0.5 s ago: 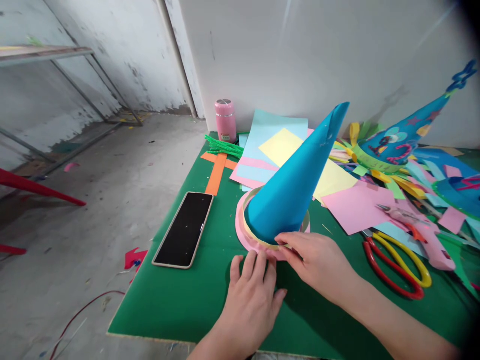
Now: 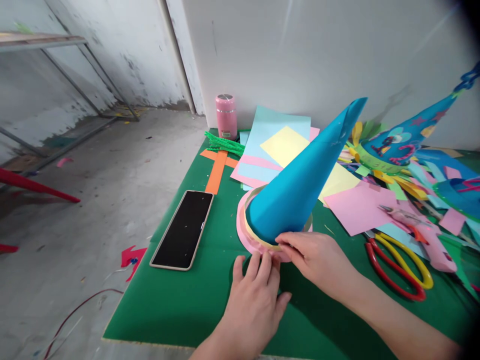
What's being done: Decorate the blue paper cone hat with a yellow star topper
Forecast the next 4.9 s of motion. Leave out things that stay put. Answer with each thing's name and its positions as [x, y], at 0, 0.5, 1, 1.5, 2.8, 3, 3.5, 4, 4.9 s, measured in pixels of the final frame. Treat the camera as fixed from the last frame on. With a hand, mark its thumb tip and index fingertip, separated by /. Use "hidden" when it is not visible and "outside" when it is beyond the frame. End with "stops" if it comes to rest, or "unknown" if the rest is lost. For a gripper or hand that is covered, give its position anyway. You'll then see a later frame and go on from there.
blue paper cone hat with pink brim: [294, 192] [296, 192] [295, 192] [300, 194] [290, 194] [287, 194] [276, 195] stops
left hand: [288, 291]/[280, 259] [289, 291]/[281, 259] [289, 291]/[281, 257] [288, 291]/[279, 259] [284, 285]/[273, 257] [264, 264]/[253, 240] [256, 260]/[250, 251] [247, 250]/[249, 249] [247, 251]/[250, 248]
right hand: [283, 246]/[276, 245] [283, 247]/[277, 247] [281, 247]/[278, 250] [282, 249]/[278, 251] [280, 250]/[284, 257] [282, 250]/[283, 255] [285, 248]/[283, 254] stops

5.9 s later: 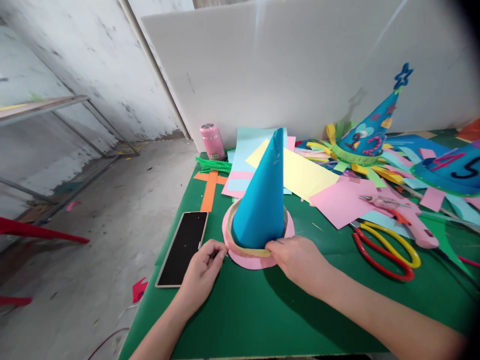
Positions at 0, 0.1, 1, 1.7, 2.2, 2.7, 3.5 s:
left hand: [224, 250]/[227, 257] [215, 244]/[218, 249] [235, 254]/[239, 258] [206, 267]/[201, 287] [244, 256]/[246, 259] [249, 259]/[249, 266] [274, 305]/[280, 324]

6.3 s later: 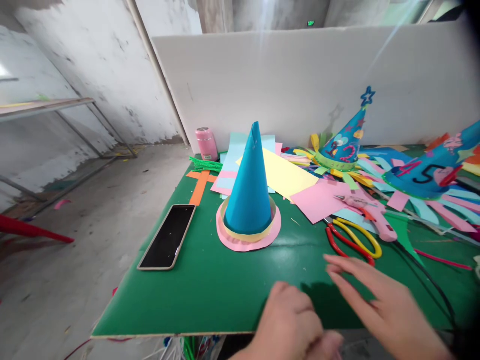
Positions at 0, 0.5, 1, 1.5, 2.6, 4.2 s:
blue paper cone hat with pink brim: [250, 192] [250, 188] [250, 187] [252, 192] [259, 200] [255, 198]
left hand: [335, 335]/[318, 335] [249, 228]/[248, 227] [248, 231]/[249, 228] [250, 231]/[254, 234] [245, 263]/[227, 201] [245, 254]/[229, 202]
right hand: [324, 276]/[313, 259] [277, 249]/[268, 240] [285, 251]/[287, 262] [324, 254]/[329, 221] [267, 251]/[278, 207] [312, 268]/[314, 229]

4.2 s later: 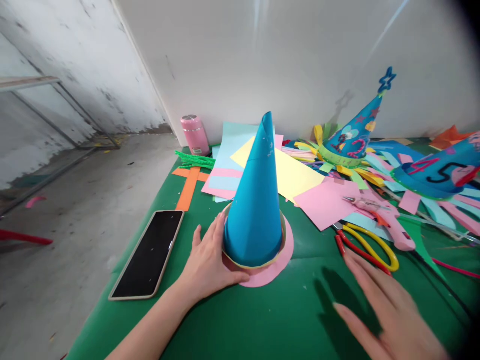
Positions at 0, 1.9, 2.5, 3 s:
blue paper cone hat with pink brim: [256, 205] [313, 242] [261, 199] [258, 196]
left hand: [245, 274]/[224, 212] [223, 237]/[235, 237] [203, 229]/[199, 216] [245, 260]/[223, 215]

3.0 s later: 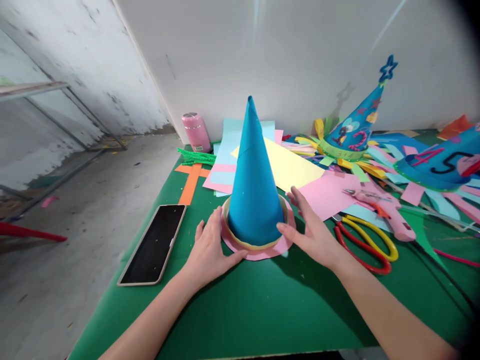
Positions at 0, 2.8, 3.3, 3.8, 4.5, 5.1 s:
blue paper cone hat with pink brim: [254, 188] [247, 195] [241, 198] [245, 194] [243, 198] [244, 206]
left hand: [243, 250]/[222, 207] [223, 181]/[237, 182] [226, 180]/[237, 178] [209, 191]/[215, 189] [215, 239]/[215, 221] [216, 240]/[216, 220]
right hand: [279, 227]/[293, 186] [258, 169]/[244, 177] unknown

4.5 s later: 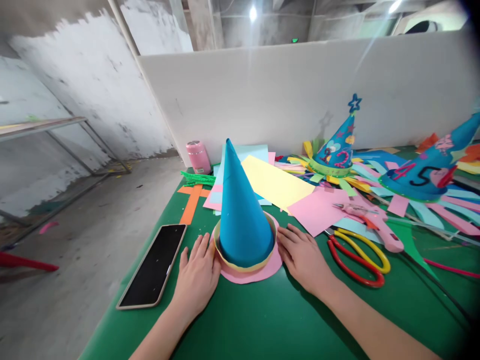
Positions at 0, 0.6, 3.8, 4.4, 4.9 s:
blue paper cone hat with pink brim: [241, 216] [242, 221] [241, 227] stops
large yellow paper sheet: [273, 183] [273, 183] [273, 183] [273, 183] [264, 171]
right hand: [282, 245]/[273, 233] [285, 241]/[276, 218] unknown

